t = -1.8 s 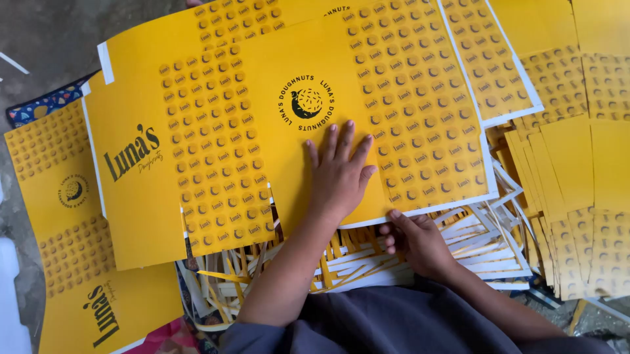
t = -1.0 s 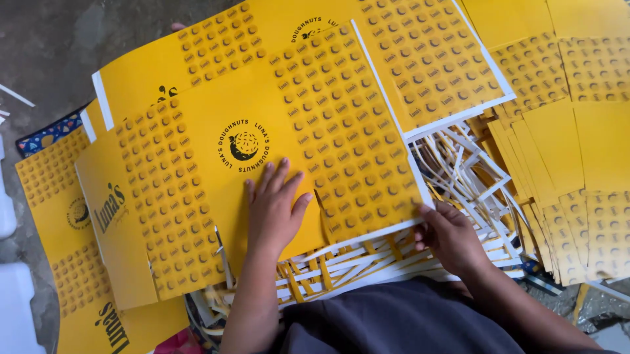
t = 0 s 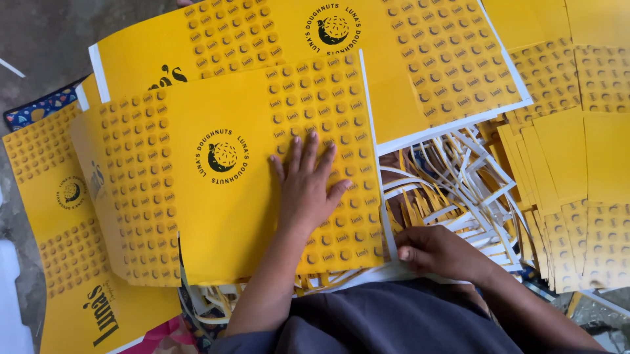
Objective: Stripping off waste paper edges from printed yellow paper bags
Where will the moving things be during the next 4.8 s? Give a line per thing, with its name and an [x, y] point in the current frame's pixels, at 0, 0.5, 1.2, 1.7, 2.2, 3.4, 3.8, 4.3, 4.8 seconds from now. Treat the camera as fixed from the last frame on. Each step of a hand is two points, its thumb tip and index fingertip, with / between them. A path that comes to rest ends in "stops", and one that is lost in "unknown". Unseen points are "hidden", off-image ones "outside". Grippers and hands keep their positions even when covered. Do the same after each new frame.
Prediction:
yellow printed paper bag sheet: [202, 175] [198, 200] [195, 205] [192, 204] [193, 206] [186, 220] [213, 195] [408, 132] [621, 126]
white paper edge strip: [397, 260] [390, 270] [391, 270] [391, 269] [388, 269] [410, 275] [407, 283] stops
left hand: [351, 179]/[333, 146] [349, 211]/[334, 178] [348, 224]/[335, 191] [342, 222]/[332, 191] [339, 222]/[332, 192] [379, 264]/[381, 226] [383, 274]/[378, 248] [380, 245]/[373, 212] [398, 245]/[387, 209]
right hand: [395, 254]/[392, 255] [371, 221]/[382, 234] [370, 207]/[369, 209] [378, 204]/[383, 205] [357, 189]/[367, 164] [366, 219]/[363, 215] [398, 152]/[398, 158] [610, 214]/[602, 222] [615, 273]/[606, 278]

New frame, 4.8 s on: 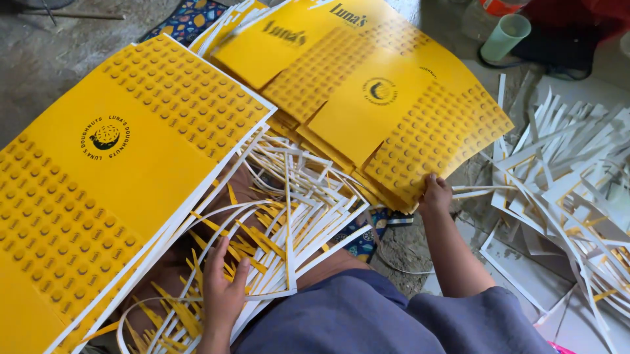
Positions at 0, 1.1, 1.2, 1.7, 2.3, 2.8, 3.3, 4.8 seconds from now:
yellow printed paper bag sheet: [345, 88] [228, 112] [228, 112] hidden hidden hidden hidden hidden
yellow printed paper bag sheet: [84, 177] [84, 177] [84, 177] [84, 177] [84, 177] [98, 180] [104, 169] [92, 156]
left hand: [246, 260]/[227, 238] [142, 312]/[112, 306] [113, 337]/[78, 334] outside/[69, 340] [114, 324]/[96, 310] outside/[55, 350] outside [118, 350]/[128, 341]
right hand: [433, 174]/[430, 180] [308, 149]/[314, 126] [242, 172]/[231, 153] [152, 262]/[141, 256] [134, 240]/[108, 237] [144, 281]/[121, 269] [119, 224]/[116, 237] [146, 265]/[120, 248]

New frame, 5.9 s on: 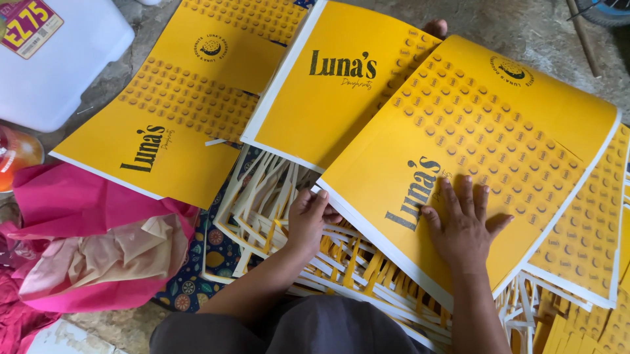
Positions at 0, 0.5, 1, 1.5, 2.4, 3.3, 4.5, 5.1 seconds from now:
yellow printed paper bag sheet: [492, 138] [499, 139] [503, 136] [518, 132] [535, 135] [541, 143] [545, 186] [551, 188]
white paper edge strip: [433, 290] [430, 282] [447, 302] [443, 291] [419, 278] [403, 260] [362, 216] [361, 217]
left hand: [323, 193]/[325, 200] [316, 202]/[323, 205] [356, 212]/[350, 202] [373, 212]/[357, 190] [383, 216]/[378, 213] [380, 226]/[380, 229] [363, 202]/[357, 197] [373, 219]/[353, 193]
right hand: [426, 204]/[445, 179] [433, 190]/[456, 171] [453, 200]/[459, 174] [461, 183]/[474, 156] [463, 170]/[480, 152] [465, 163]/[485, 153] [462, 202]/[480, 183] [444, 200]/[479, 179]

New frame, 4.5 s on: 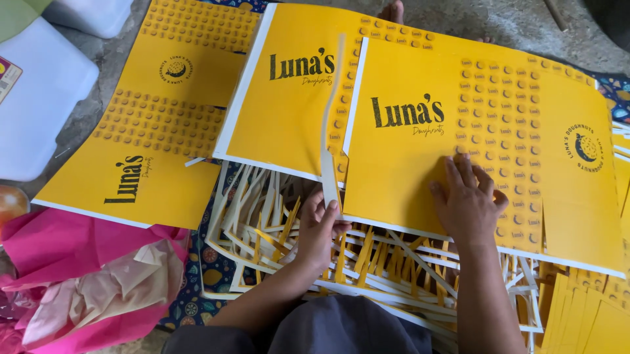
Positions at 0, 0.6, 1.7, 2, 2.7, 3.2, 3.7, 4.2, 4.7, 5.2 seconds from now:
yellow printed paper bag sheet: [512, 152] [517, 154] [524, 164] [532, 184] [522, 198] [520, 197] [521, 200] [521, 200] [528, 200] [485, 176]
white paper edge strip: [337, 214] [337, 215] [413, 232] [412, 248] [437, 264] [443, 273] [445, 279] [450, 278] [451, 279] [431, 269]
left hand: [334, 201]/[331, 197] [348, 215]/[326, 193] [413, 224]/[419, 201] [411, 219]/[407, 196] [394, 213]/[389, 191] [390, 211]/[386, 188] [397, 217]/[393, 192] [409, 247]/[412, 207] [413, 233]/[415, 217] [347, 201]/[345, 194]
right hand: [435, 183]/[449, 160] [416, 184]/[447, 158] [445, 230]/[432, 241] [433, 239]/[424, 251] [470, 272]/[448, 282] [486, 282]/[459, 272] [496, 283]/[476, 284] [508, 283]/[487, 288] [505, 281]/[488, 292] [470, 269]/[442, 285]

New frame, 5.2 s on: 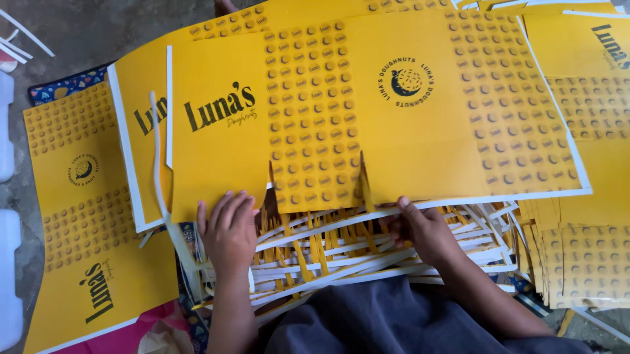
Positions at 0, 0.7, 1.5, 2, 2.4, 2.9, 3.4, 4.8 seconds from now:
yellow printed paper bag sheet: [359, 113] [350, 107] [339, 111] [325, 118] [324, 116] [325, 117] [324, 118] [339, 123]
white paper edge strip: [369, 217] [384, 233] [420, 225] [455, 234] [466, 235] [476, 253] [489, 245] [480, 294]
left hand: [255, 208]/[252, 201] [353, 172]/[342, 145] [339, 172]/[328, 147] [318, 177]/[310, 153] [317, 178]/[309, 156] [315, 178]/[308, 158] [312, 179]/[306, 158] [398, 188]/[390, 152]
right hand: [399, 198]/[387, 224] [398, 218]/[390, 226] [445, 209]/[440, 227] [494, 221]/[486, 237] [502, 226]/[491, 234] [507, 239]/[503, 251] [510, 196]/[497, 205] [495, 232]/[504, 246]

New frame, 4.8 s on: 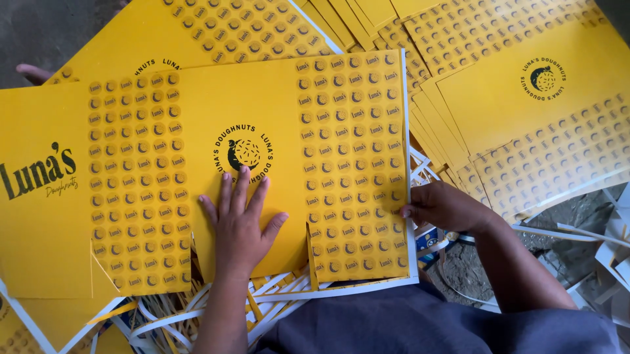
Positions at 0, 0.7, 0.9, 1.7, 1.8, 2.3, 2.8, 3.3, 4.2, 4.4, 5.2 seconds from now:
yellow printed paper bag sheet: [192, 179] [190, 180] [190, 181] [186, 182] [187, 182] [184, 183] [183, 183] [183, 185] [180, 184] [174, 175] [159, 176]
white paper edge strip: [404, 282] [395, 275] [396, 278] [395, 280] [394, 281] [387, 278] [385, 281] [377, 282] [364, 273] [364, 273] [374, 243]
left hand: [287, 214]/[266, 180] [285, 213]/[264, 182] [285, 215]/[265, 184] [282, 216]/[262, 185] [281, 216]/[262, 185] [281, 216]/[261, 186] [280, 217]/[261, 187] [280, 217]/[260, 186] [277, 211]/[259, 183] [271, 198]/[250, 169] [261, 180]/[237, 151]
right hand: [398, 213]/[412, 222] [391, 159]/[392, 168] [396, 165]/[403, 176] [389, 143]/[400, 151] [390, 138]/[401, 148] [388, 126]/[399, 137] [391, 113]/[400, 120] [391, 91]/[395, 101] [418, 105]/[416, 96] [412, 171]/[409, 179] [398, 195]/[402, 191]

